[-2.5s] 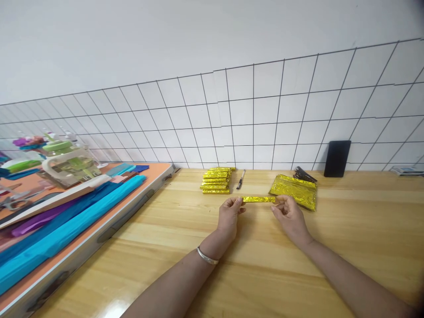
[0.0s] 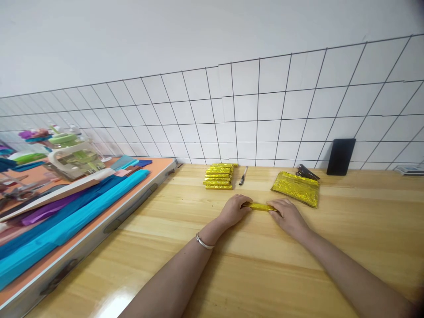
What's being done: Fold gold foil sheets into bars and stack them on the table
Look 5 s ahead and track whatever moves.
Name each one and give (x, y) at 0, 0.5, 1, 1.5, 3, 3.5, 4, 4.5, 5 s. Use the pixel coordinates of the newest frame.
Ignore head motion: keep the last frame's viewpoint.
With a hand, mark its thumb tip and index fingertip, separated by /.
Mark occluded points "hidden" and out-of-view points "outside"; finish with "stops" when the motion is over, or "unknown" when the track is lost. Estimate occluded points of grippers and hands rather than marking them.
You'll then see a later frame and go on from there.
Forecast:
folded gold foil bar: (260, 207) (261, 207) (254, 197) (255, 192) (265, 205) (263, 202) (237, 182) (216, 177) (217, 178)
left hand: (249, 208)/(253, 203) (250, 209)/(254, 205) (244, 203)/(247, 197) (248, 196)/(250, 198) (261, 209)/(256, 200) (254, 201)/(253, 196) (230, 184)/(229, 181) (204, 173)/(203, 171) (205, 176)/(203, 171)
right hand: (272, 211)/(267, 203) (271, 211)/(267, 204) (276, 203)/(275, 193) (277, 204)/(278, 191) (279, 204)/(279, 206) (280, 202)/(277, 210) (283, 199)/(276, 199) (275, 203)/(272, 205) (273, 205)/(271, 206)

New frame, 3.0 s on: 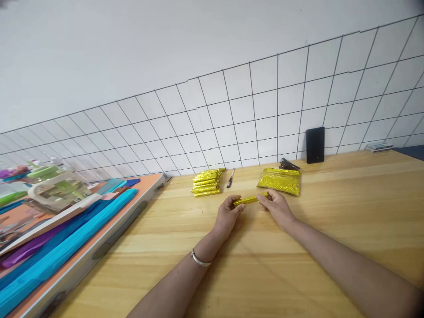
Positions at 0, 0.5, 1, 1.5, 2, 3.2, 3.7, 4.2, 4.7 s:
folded gold foil bar: (248, 201) (246, 198) (221, 183) (203, 183) (205, 183) (205, 191) hidden hidden hidden
left hand: (245, 205)/(241, 198) (236, 199)/(237, 194) (215, 186)/(214, 184) (191, 181)/(190, 179) (192, 183)/(190, 179) (192, 199)/(190, 185) (215, 180)/(215, 183) (257, 218)/(259, 217) (256, 215)/(258, 213)
right hand: (260, 196)/(261, 199) (260, 194)/(261, 203) (263, 192)/(260, 193) (258, 197)/(257, 200) (256, 199)/(256, 201) (256, 200)/(257, 200) (287, 183)/(287, 176) (288, 187)/(291, 186) (286, 186)/(288, 181)

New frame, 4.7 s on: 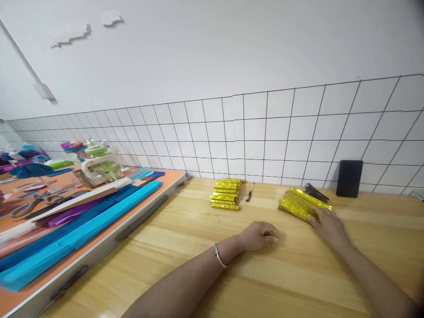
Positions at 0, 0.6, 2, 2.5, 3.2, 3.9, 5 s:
gold foil sheet with tan backing: (304, 205) (303, 206) (282, 228) (281, 231) (282, 243) (272, 239) (275, 240)
left hand: (278, 242)/(280, 241) (280, 241)/(279, 239) (261, 213)/(259, 215) (262, 216)/(260, 215) (277, 244)/(281, 232) (279, 246)/(280, 227) (262, 260)/(266, 257)
right hand: (311, 217)/(313, 211) (312, 218)/(313, 220) (299, 213)/(295, 216) (294, 218)/(291, 216) (283, 224)/(285, 208) (270, 236)/(270, 219) (282, 240)/(281, 224)

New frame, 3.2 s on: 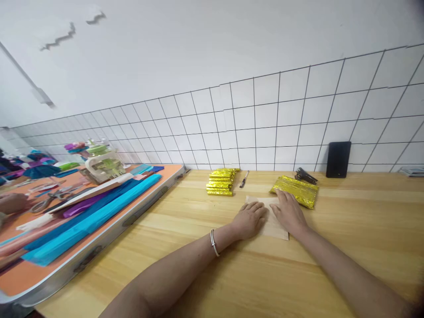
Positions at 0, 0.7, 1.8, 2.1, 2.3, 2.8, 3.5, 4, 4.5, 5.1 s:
gold foil sheet with tan backing: (269, 218) (261, 216) (263, 215) (262, 217) (262, 217) (264, 214) (261, 225) (261, 227) (257, 226) (257, 229)
left hand: (265, 220)/(269, 210) (267, 222)/(269, 207) (250, 233)/(255, 231) (250, 231)/(253, 230) (249, 227)/(251, 228) (247, 232)/(249, 221) (243, 218)/(243, 222) (244, 217)/(244, 220) (242, 219)/(238, 221) (242, 220)/(240, 222)
right hand: (272, 203)/(274, 189) (259, 214)/(261, 201) (271, 217)/(271, 204) (269, 219)/(268, 211) (267, 224)/(266, 213) (269, 228)/(261, 220) (271, 223)/(275, 226) stops

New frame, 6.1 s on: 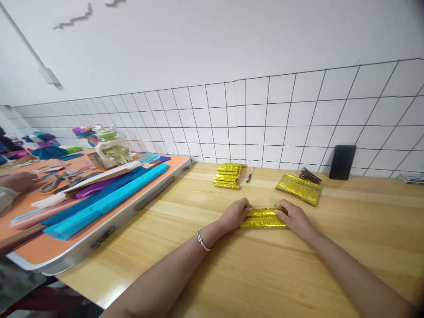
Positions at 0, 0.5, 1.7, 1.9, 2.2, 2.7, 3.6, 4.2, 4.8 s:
left hand: (250, 209)/(249, 210) (248, 200)/(245, 198) (251, 203)/(249, 210) (251, 202)/(247, 210) (250, 202)/(249, 208) (251, 203)/(249, 210) (248, 208)/(241, 213) (250, 218)/(251, 222) (271, 245)/(263, 220)
right hand: (277, 211)/(278, 212) (278, 206)/(275, 203) (279, 205)/(276, 204) (280, 204)/(277, 206) (281, 203)/(284, 212) (282, 203)/(292, 213) (278, 211)/(286, 217) stops

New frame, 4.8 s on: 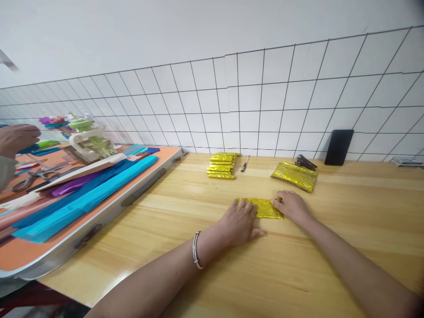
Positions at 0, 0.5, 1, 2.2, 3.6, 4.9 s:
left hand: (267, 234)/(259, 210) (266, 237)/(268, 213) (267, 239)/(267, 222) (260, 224)/(262, 205) (262, 243)/(262, 217) (233, 225)/(245, 214)
right hand: (274, 200)/(280, 205) (277, 200)/(282, 203) (255, 221)/(251, 202) (255, 220)/(256, 200) (265, 229)/(260, 215) (293, 224)/(276, 217)

